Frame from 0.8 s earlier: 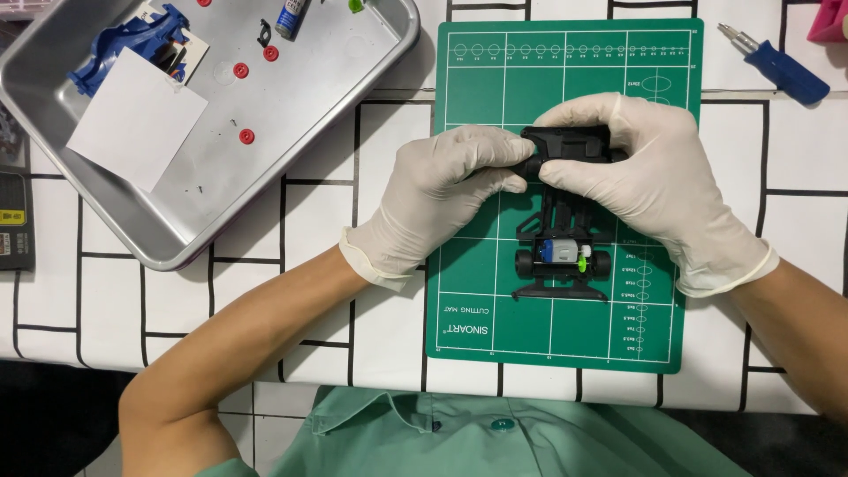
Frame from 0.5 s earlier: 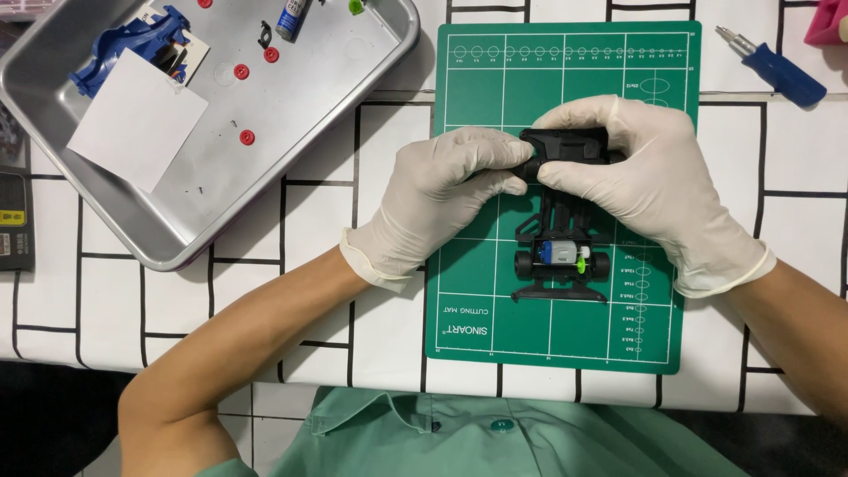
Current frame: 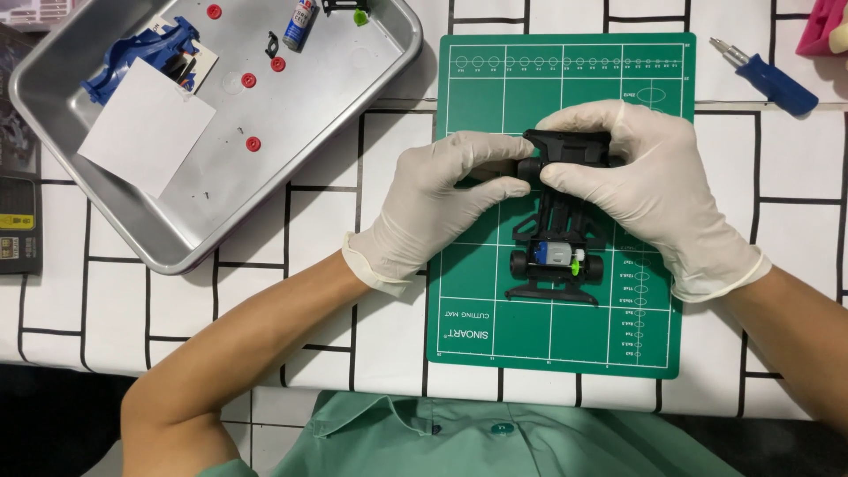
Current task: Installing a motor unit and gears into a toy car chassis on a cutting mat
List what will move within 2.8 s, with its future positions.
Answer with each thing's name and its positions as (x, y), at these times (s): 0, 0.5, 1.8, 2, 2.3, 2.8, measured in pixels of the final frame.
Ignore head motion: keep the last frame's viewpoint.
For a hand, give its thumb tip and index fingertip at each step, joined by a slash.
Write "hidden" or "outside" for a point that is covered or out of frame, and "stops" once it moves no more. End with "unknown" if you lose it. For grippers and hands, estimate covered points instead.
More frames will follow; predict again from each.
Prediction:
left hand: (525, 195)/(521, 151) (522, 196)/(519, 160) (526, 199)/(514, 167) (523, 198)/(517, 164) (523, 198)/(519, 162) (523, 202)/(514, 169)

